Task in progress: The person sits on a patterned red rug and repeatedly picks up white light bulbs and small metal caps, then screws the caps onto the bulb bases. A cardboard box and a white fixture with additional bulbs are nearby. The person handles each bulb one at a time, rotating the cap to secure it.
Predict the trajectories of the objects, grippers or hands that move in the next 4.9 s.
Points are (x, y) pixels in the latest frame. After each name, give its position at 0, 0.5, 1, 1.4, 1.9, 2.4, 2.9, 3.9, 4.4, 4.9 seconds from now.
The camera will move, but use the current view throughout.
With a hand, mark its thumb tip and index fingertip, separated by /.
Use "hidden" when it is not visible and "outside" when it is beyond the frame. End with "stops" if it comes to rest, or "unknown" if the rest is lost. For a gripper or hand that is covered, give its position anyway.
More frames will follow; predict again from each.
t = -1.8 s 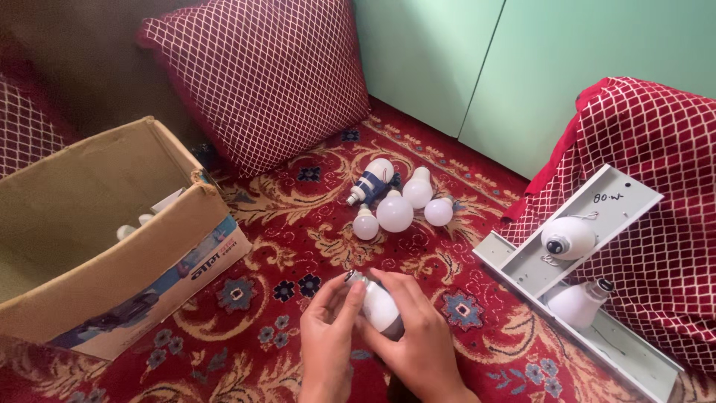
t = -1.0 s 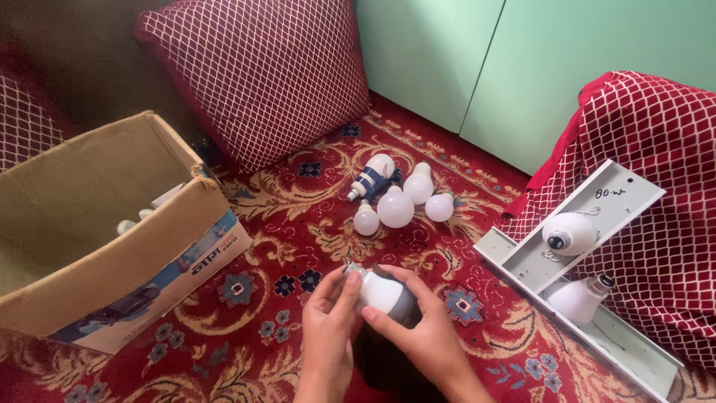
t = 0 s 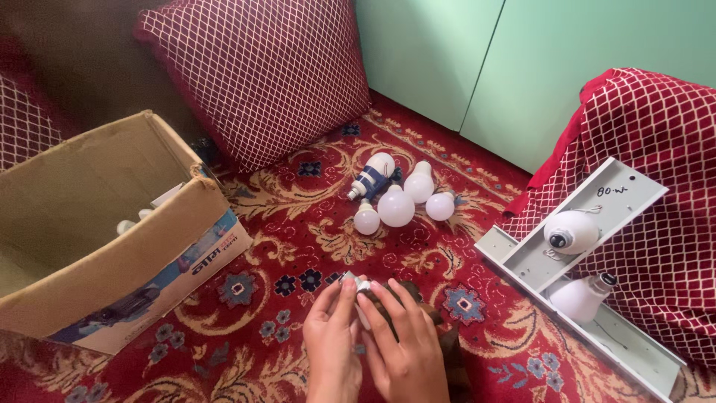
white LED light bulb: (365, 305) (377, 302) (372, 305) (360, 300) (375, 300) (375, 306) (361, 314) (367, 322) (368, 313) (364, 319)
dark cleaning cloth: (445, 347) (384, 362) (449, 353) (445, 348) (381, 358) (381, 360) (445, 333) (445, 342) (387, 335) (384, 346)
left hand: (346, 284)/(352, 278) (348, 284)/(360, 275) (353, 285)/(361, 274) (342, 283)/(346, 270) (345, 284)/(355, 268) (353, 284)/(361, 273) (340, 303)/(352, 297) (350, 301)/(366, 296) (337, 293)/(354, 289) (335, 290)/(351, 293)
right hand: (366, 333)/(364, 293) (366, 323)/(387, 277) (366, 323)/(374, 275) (364, 320)/(366, 281) (362, 319)/(377, 280) (362, 329)/(374, 281) (366, 333)/(363, 306) (373, 327)/(369, 304) (363, 325)/(375, 291) (359, 327)/(364, 295)

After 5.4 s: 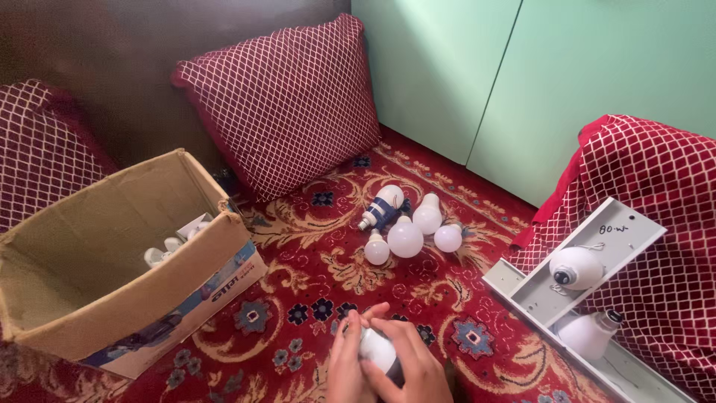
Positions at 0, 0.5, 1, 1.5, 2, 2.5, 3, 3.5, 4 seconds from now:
dark cleaning cloth: (398, 372) (439, 382) (410, 390) (414, 370) (413, 373) (415, 379) stops
left hand: (347, 313)/(367, 320) (347, 311)/(364, 314) (403, 337)/(396, 321) (392, 343)/(385, 318) (393, 342)/(390, 318) (393, 350)/(393, 322) (389, 349)/(390, 324) stops
right hand: (369, 364)/(375, 319) (374, 348)/(382, 323) (413, 343)/(381, 352) (395, 337)/(398, 323) (393, 340)/(398, 328) (395, 345)/(399, 334) stops

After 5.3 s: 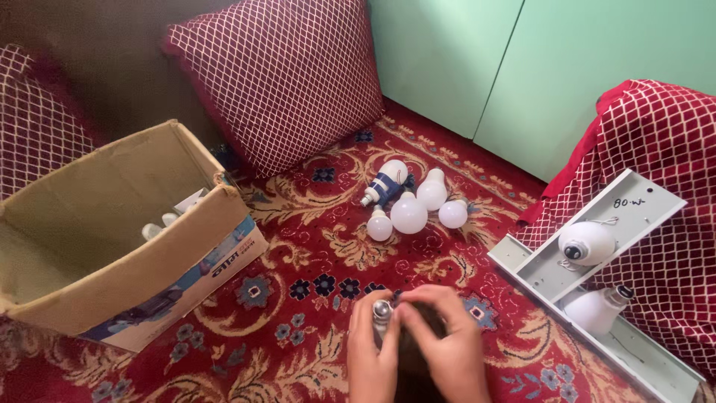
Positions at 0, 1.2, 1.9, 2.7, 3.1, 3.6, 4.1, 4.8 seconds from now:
white LED light bulb: (381, 322) (391, 352) (415, 359) (401, 354) (406, 359) (401, 356) (396, 359) (405, 356)
dark cleaning cloth: (414, 356) (429, 368) (452, 366) (441, 369) (446, 370) stops
left hand: (394, 317)/(386, 300) (382, 308)/(395, 316) (410, 317)/(413, 317) (392, 309)/(397, 313) (399, 312)/(407, 315) (391, 310)/(407, 311) (387, 310)/(399, 312) (395, 308)/(408, 314)
right hand: (405, 312)/(409, 300) (405, 323)/(408, 314) (426, 307)/(429, 296) (411, 316)/(415, 308) (418, 314)/(421, 304) (413, 326)/(414, 316) (416, 342)/(414, 333) (420, 323)/(419, 313)

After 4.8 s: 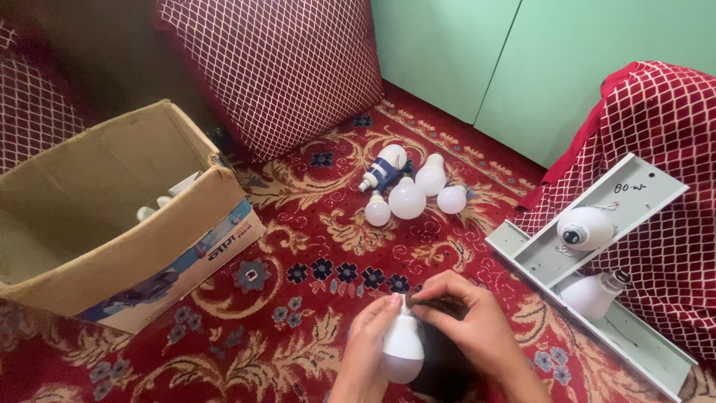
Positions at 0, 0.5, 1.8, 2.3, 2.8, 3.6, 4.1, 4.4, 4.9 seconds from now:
white LED light bulb: (402, 344) (394, 342) (372, 306) (392, 305) (387, 313) (381, 308) (391, 337) (385, 334) (380, 334)
dark cleaning cloth: (443, 360) (437, 363) (462, 359) (409, 365) (455, 351) (454, 352) (436, 387) (422, 389) (458, 356)
left hand: (392, 296)/(405, 302) (380, 294)/(396, 299) (350, 285)/(355, 279) (370, 282)/(375, 271) (383, 286)/(376, 280) (361, 279)/(367, 278) (387, 278)/(389, 292) (373, 273)/(376, 287) (348, 271)/(361, 288)
right hand: (417, 311)/(417, 301) (412, 331)/(415, 323) (382, 338)/(382, 302) (380, 314)/(396, 284) (375, 337)/(395, 287) (393, 326)/(390, 286) (384, 377)/(378, 337) (375, 365)/(385, 320) (376, 336)/(386, 313)

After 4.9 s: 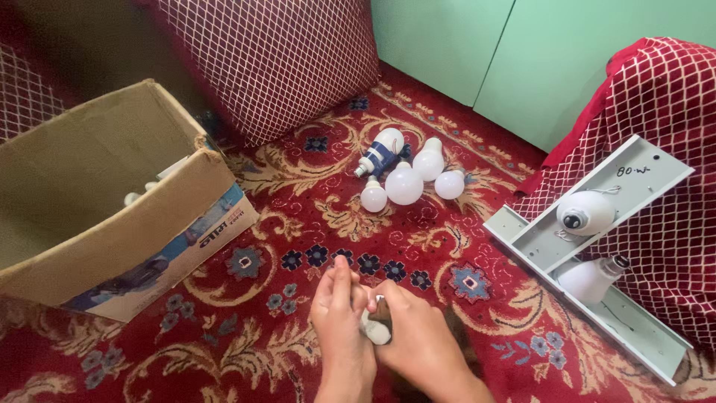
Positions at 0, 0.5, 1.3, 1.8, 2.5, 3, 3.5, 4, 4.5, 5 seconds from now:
white LED light bulb: (374, 325) (392, 338) (386, 336) (392, 366) (371, 330) (385, 350) (390, 359) (396, 369) (392, 377) (374, 351)
dark cleaning cloth: (453, 347) (436, 386) (423, 389) (442, 349) (455, 359) (450, 345) (457, 360) (446, 387) (451, 354) (449, 352)
left hand: (340, 261)/(353, 278) (392, 271)/(392, 288) (371, 269)/(376, 293) (383, 277)/(387, 313) (332, 271)/(342, 291) (363, 275)/(377, 299) (351, 280)/(355, 291) (409, 288)/(403, 313) (401, 292)/(401, 321) (355, 274)/(363, 297)
right hand: (370, 327)/(380, 303) (387, 378)/(380, 354) (381, 365)/(385, 335) (416, 396)/(403, 363) (368, 349)/(378, 304) (380, 391)/(373, 358) (382, 342)/(377, 307) (389, 394)/(365, 363) (383, 381)/(372, 357) (366, 375)/(360, 363)

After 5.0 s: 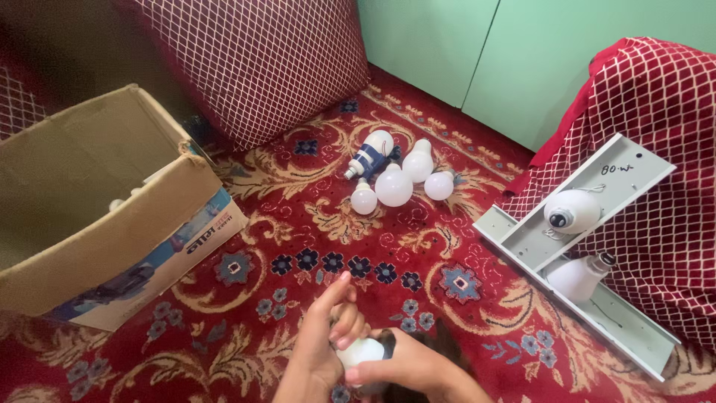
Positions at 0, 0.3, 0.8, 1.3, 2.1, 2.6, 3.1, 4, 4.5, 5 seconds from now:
white LED light bulb: (360, 354) (359, 338) (361, 320) (359, 316) stops
dark cleaning cloth: (436, 353) (436, 351) (401, 381) (397, 370) stops
left hand: (341, 276)/(349, 299) (340, 269)/(357, 284) (379, 311)/(367, 304) (371, 308)/(362, 291) (368, 310)/(363, 289) (367, 304)/(362, 287) (362, 308)/(362, 288) stops
right hand: (352, 377)/(347, 365) (354, 370)/(354, 346) (385, 345)/(387, 319) (399, 296)/(402, 303) (372, 300)/(378, 302) (375, 303)/(373, 293) (370, 307)/(369, 294) stops

